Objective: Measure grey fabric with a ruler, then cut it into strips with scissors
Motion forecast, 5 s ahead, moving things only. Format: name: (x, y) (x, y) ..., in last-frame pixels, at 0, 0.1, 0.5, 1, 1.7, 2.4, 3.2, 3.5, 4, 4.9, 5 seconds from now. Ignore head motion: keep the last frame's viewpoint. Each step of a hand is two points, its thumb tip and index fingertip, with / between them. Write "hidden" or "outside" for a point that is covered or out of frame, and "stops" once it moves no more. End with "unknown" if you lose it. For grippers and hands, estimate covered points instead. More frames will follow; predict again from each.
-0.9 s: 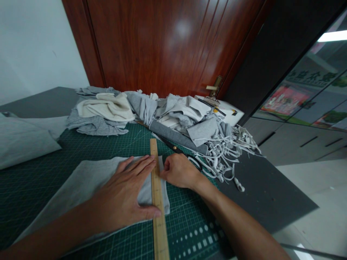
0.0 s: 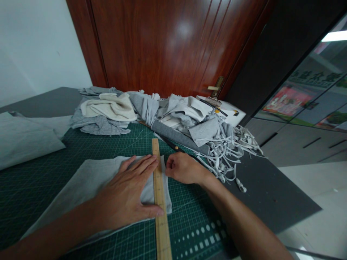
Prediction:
small light blue chalk disc: hidden hidden hidden hidden (176, 164) (173, 175) (169, 190) (169, 194) (168, 206) (167, 208) hidden
right hand: (167, 172)/(168, 175) (168, 172)/(168, 174) (168, 174)/(169, 175) (167, 175)/(168, 174) (170, 172)/(169, 172) (172, 207)/(163, 200) (167, 197)/(162, 194) (167, 207)/(165, 197) (164, 217)/(166, 205) (165, 216)/(168, 207) (165, 211)/(167, 201)

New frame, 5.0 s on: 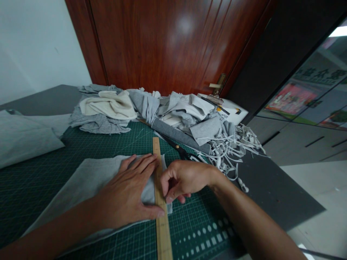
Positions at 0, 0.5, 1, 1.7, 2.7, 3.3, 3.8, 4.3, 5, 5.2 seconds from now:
wooden ruler: (160, 195) (160, 195) (160, 193) (160, 194) (156, 196) (149, 197) (151, 198) (143, 203) (152, 205) (155, 209)
grey fabric piece: (105, 190) (105, 190) (105, 190) (105, 190) (105, 190) (105, 190) (106, 198) (111, 186) stops
left hand: (161, 212)/(161, 166) (163, 212)/(162, 165) (161, 213)/(162, 164) (162, 213)/(162, 165) (158, 205)/(163, 176) (154, 196)/(161, 177) (145, 191)/(150, 169) (134, 210)/(155, 174) (144, 182)/(149, 161) (141, 187)/(150, 164)
right hand: (166, 211)/(168, 201) (162, 175)/(164, 170) (160, 150)/(163, 145) (162, 175)/(163, 169) (169, 155)/(167, 154) (162, 157)/(162, 156) (172, 162)/(170, 163) (168, 163)/(163, 162) (172, 165)/(164, 166) (173, 164)/(169, 167)

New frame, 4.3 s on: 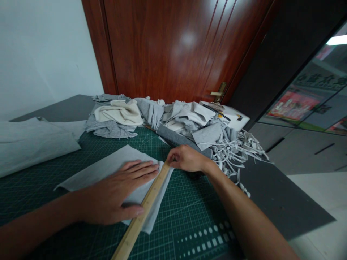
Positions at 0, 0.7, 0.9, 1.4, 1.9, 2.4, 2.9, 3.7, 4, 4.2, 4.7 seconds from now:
wooden ruler: (148, 202) (156, 205) (159, 209) (147, 196) (127, 197) (132, 195) (139, 194) (134, 193) (135, 194) stops
grey fabric piece: (120, 184) (120, 182) (120, 183) (123, 185) (122, 186) (137, 192) stops
left hand: (140, 208)/(159, 175) (149, 182)/(154, 163) (146, 187)/(155, 166) (139, 171)/(148, 159) (142, 174)/(153, 162) (147, 176)/(160, 160) (154, 175)/(162, 164) (144, 185)/(155, 168) stops
right hand: (171, 165)/(167, 165) (175, 167)/(167, 168) (176, 167)/(172, 169) (156, 157)/(152, 158) (149, 166)/(157, 164) (165, 200)/(173, 199) (159, 157)/(163, 160) (156, 163)/(158, 161) (156, 166)/(158, 162) (153, 162)/(154, 153) (155, 159)/(156, 157)

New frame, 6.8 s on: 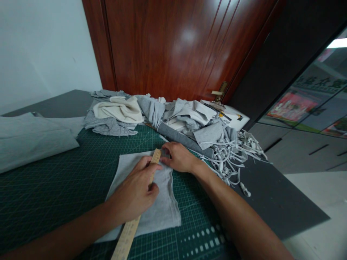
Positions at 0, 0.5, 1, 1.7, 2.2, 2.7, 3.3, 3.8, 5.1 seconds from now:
wooden ruler: (140, 201) (141, 198) (146, 192) stops
left hand: (153, 184)/(164, 171) (152, 178)/(163, 166) (160, 156)/(164, 151) (161, 150)/(160, 153) (165, 156)/(163, 157) (166, 155)/(164, 153) (164, 152)/(164, 144) (163, 150)/(161, 145) (157, 149)/(158, 151)
right hand: (161, 159)/(161, 154) (153, 213)/(161, 160) (155, 231)/(160, 159) (153, 228)/(161, 159) (154, 228)/(161, 159) (155, 227)/(160, 159) (154, 230)/(161, 158) (152, 226)/(148, 173) (153, 233)/(156, 165)

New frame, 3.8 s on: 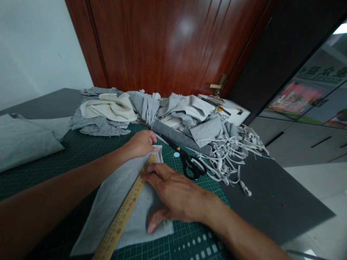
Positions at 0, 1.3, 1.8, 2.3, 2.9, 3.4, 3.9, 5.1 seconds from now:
wooden ruler: (131, 200) (131, 200) (131, 200) (129, 205) (141, 205) (150, 199) (146, 198) (142, 198)
left hand: (157, 150)/(155, 144) (150, 149)/(152, 151) (148, 150)/(153, 153) (120, 203)/(146, 171) (135, 204)/(158, 172) (145, 190)/(163, 163) (137, 198)/(156, 166) (149, 160)/(152, 149)
right hand: (142, 237)/(139, 176) (144, 244)/(149, 167) (164, 226)/(152, 154) (166, 219)/(155, 146) (164, 222)/(155, 146) (164, 222)/(157, 146) (162, 224)/(154, 158) (161, 227)/(155, 157)

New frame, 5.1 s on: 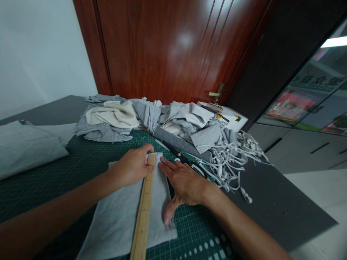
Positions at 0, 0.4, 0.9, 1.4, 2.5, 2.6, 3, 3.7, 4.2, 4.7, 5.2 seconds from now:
wooden ruler: (145, 204) (145, 206) (145, 207) (144, 203) (150, 201) (150, 201) (152, 201) (155, 204) (157, 204) (157, 205) (156, 210)
left hand: (151, 166)/(153, 155) (152, 164)/(158, 161) (153, 169)/(157, 159) (154, 164)/(159, 153) (152, 183)/(162, 167) (150, 186)/(163, 165) (150, 189)/(165, 160) (156, 193)/(164, 161) (156, 195)/(164, 162) stops
right hand: (162, 234)/(157, 163) (163, 233)/(156, 163) (164, 235)/(154, 166) (164, 234)/(155, 166) (163, 234)/(155, 165) (164, 233)/(155, 164) (164, 231)/(157, 163) (165, 230)/(158, 164) (166, 228)/(158, 164) (164, 226)/(178, 215) (167, 259)/(165, 221)

